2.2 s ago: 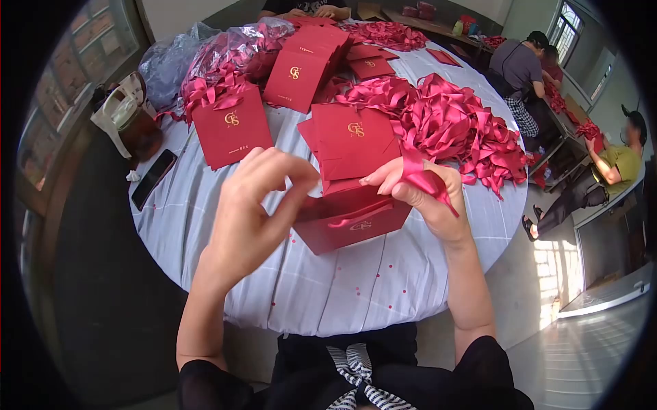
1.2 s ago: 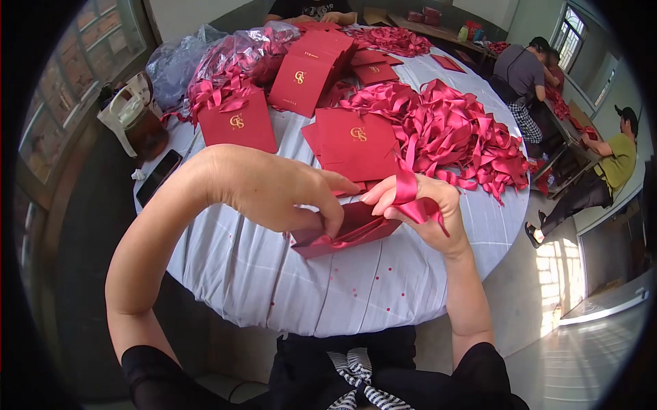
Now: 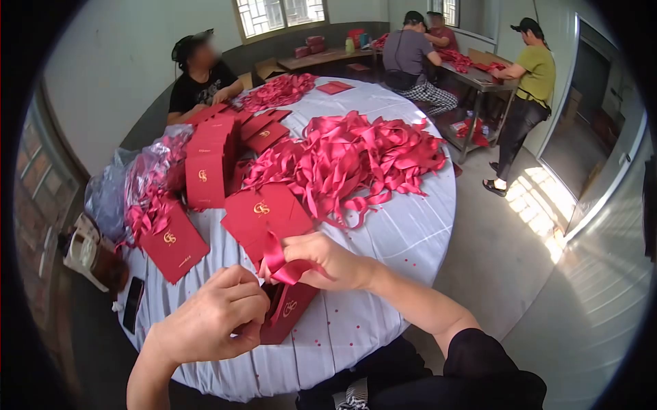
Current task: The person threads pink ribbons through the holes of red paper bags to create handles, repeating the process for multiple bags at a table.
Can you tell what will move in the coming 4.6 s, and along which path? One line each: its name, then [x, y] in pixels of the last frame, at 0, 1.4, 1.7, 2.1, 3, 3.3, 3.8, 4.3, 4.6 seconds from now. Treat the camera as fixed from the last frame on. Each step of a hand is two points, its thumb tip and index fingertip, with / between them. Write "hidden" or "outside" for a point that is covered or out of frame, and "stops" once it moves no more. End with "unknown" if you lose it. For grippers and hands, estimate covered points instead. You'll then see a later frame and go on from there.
red paper bag with gold logo: [287, 305] [303, 322] [311, 328] [312, 325] [289, 307] [285, 301] [284, 292] [290, 284] [296, 300]
pink satin ribbon: [281, 264] [287, 261] [289, 266] [280, 275] [269, 283] [270, 277] [274, 277] [279, 267] [286, 278]
left hand: [250, 326]/[255, 320] [259, 316]/[244, 314] [265, 324]/[233, 321] [231, 320]/[224, 308] [235, 266]/[254, 263] [222, 232]/[251, 239] [221, 228]/[254, 231] [193, 223]/[227, 205] [202, 224]/[238, 211]
right hand: [294, 277]/[276, 272] [299, 275]/[277, 267] [295, 277]/[282, 277] [300, 277]/[271, 268] [280, 263]/[277, 255] [287, 253]/[277, 239] [284, 237]/[282, 235] [275, 217]/[274, 214] [272, 244]/[284, 230]

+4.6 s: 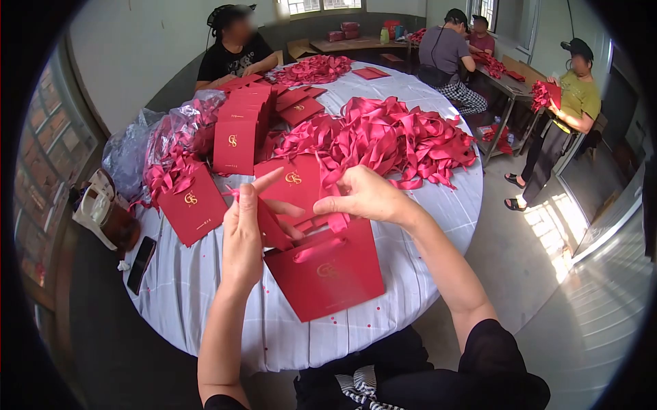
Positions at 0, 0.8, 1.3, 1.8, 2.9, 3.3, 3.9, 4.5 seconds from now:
red paper bag with gold logo: [327, 272] [340, 283] [340, 281] [343, 281] [314, 258] [312, 256] [307, 266] [301, 271]
pink satin ribbon: [320, 248] [319, 254] [317, 248] [321, 251] [293, 229] [292, 228] [281, 238] [276, 240]
left hand: [243, 179]/[279, 173] [289, 206]/[300, 212] [316, 259]/[304, 229] [317, 258]/[307, 236] [280, 238]/[270, 211] [282, 241]/[268, 208] [256, 224]/[267, 217] [246, 224]/[257, 229]
right hand: [311, 211]/[322, 200] [273, 202]/[281, 195] [280, 208]/[282, 206] [288, 229]/[300, 221] [308, 173]/[337, 209] [296, 201]/[296, 210] [283, 208]/[294, 208] [282, 212]/[291, 214]

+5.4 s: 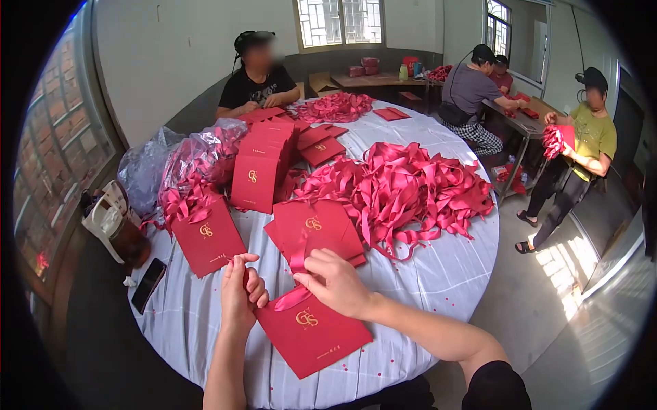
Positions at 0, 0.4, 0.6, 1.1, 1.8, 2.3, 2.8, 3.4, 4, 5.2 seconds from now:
red paper bag with gold logo: [312, 329] [320, 331] [322, 332] [321, 331] [321, 329] [329, 334] [349, 357] [325, 353] stops
pink satin ribbon: [291, 298] [300, 303] [301, 304] [301, 304] [301, 301] [320, 272] [335, 284] [320, 329] [319, 334] [307, 330]
left hand: [235, 254]/[253, 260] [251, 259]/[268, 266] [255, 260]/[272, 269] [258, 261]/[275, 270] [253, 263]/[233, 246] [317, 303]/[312, 291] [341, 330]/[344, 311] [380, 376]/[390, 344] stops
right hand: [298, 273]/[306, 272] [303, 258]/[306, 259] [309, 252]/[304, 248] [311, 246]/[306, 245] [313, 247]/[310, 241] [313, 240]/[313, 240] [328, 246]/[335, 231] [332, 320]/[336, 314] [323, 323]/[329, 314] [279, 309]/[281, 306]

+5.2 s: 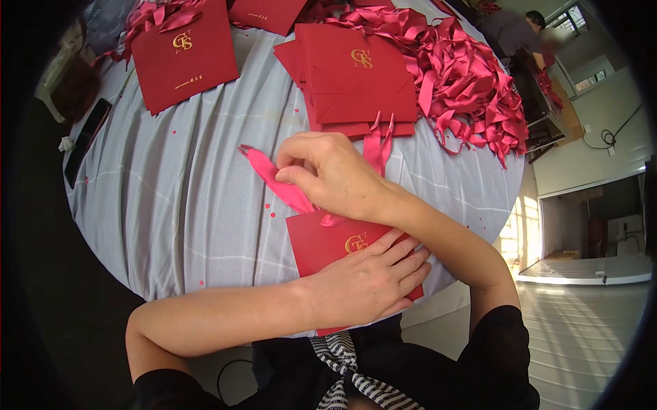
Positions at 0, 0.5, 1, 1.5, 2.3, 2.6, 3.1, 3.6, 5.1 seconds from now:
red paper bag with gold logo: [339, 253] [342, 251] [346, 254] [351, 257] [414, 259] [427, 276] [268, 114] [197, 59] [194, 56]
pink satin ribbon: [323, 216] [352, 215] [353, 217] [359, 216] [407, 204] [428, 213] [227, 29] [187, 23] [187, 23]
left hand: [412, 303]/[428, 264] [412, 305]/[431, 265] [413, 305]/[441, 268] [417, 306]/[446, 265] [285, 141]/[306, 182] [356, 167]/[360, 162] [162, 12]/[186, 12] [166, 54]/[150, 31] [341, 29]/[336, 25]
right hand: [282, 172]/[287, 167] [312, 143]/[327, 136] [363, 186]/[390, 173] [374, 192]/[397, 192] [448, 189]/[461, 176] [442, 181]/[465, 174] [451, 136]/[437, 125] [415, 149]/[409, 142] [413, 136]/[424, 108]

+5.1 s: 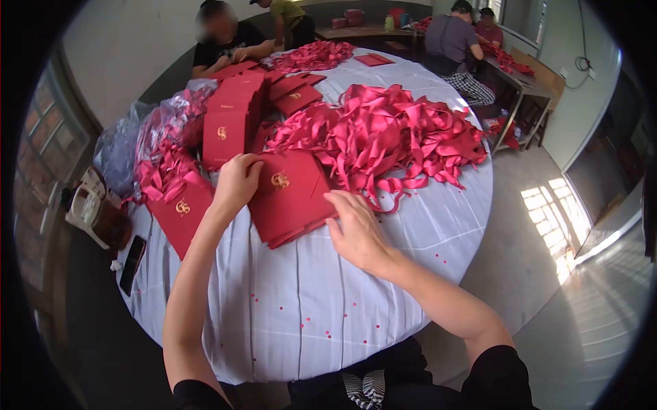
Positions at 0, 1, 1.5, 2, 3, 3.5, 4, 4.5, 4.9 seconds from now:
red paper bag with gold logo: [288, 195] [293, 231] [283, 230] [286, 234] [306, 237] [284, 223] stops
left hand: [258, 162]/[258, 159] [260, 238]/[259, 228] [258, 239]/[254, 234] [260, 246]/[258, 239] [266, 250]/[263, 241] [247, 240]/[245, 231] stops
right hand: [331, 219]/[330, 194] [320, 228]/[294, 216] [318, 228]/[301, 219] [327, 220]/[313, 217] [353, 209]/[361, 143] [348, 207]/[387, 121] [341, 210]/[373, 126] [336, 212]/[364, 134] [336, 209]/[360, 141]

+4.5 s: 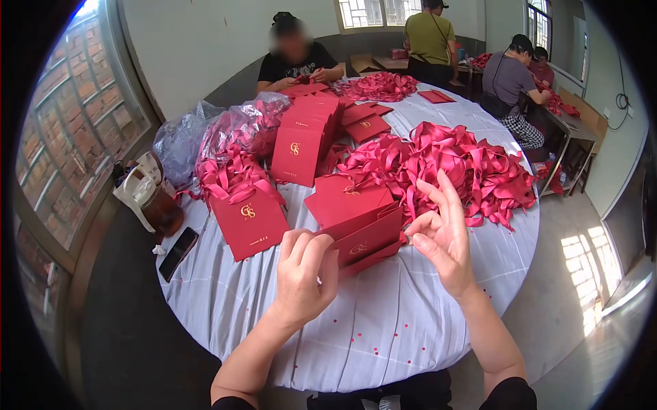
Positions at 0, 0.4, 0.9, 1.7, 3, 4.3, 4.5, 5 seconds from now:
red paper bag with gold logo: [363, 243] [363, 243] [340, 235] [340, 238] [341, 241] [357, 256] [360, 250] [367, 243]
pink satin ribbon: hidden hidden [432, 209] [402, 229] [404, 285] [360, 262] [360, 265] [360, 270]
left hand: [328, 253]/[331, 240] [327, 251]/[331, 242] [299, 237]/[296, 228] [301, 238]/[300, 228] [302, 238]/[303, 224] [325, 253]/[325, 237] [325, 254]/[325, 238] [331, 260]/[331, 241]
right hand: [416, 237]/[444, 172] [414, 235]/[439, 177] [435, 215]/[432, 203] [406, 239]/[401, 232] [376, 288]/[380, 282] [344, 253]/[348, 252] [343, 255]/[348, 253] [349, 259]/[352, 257]

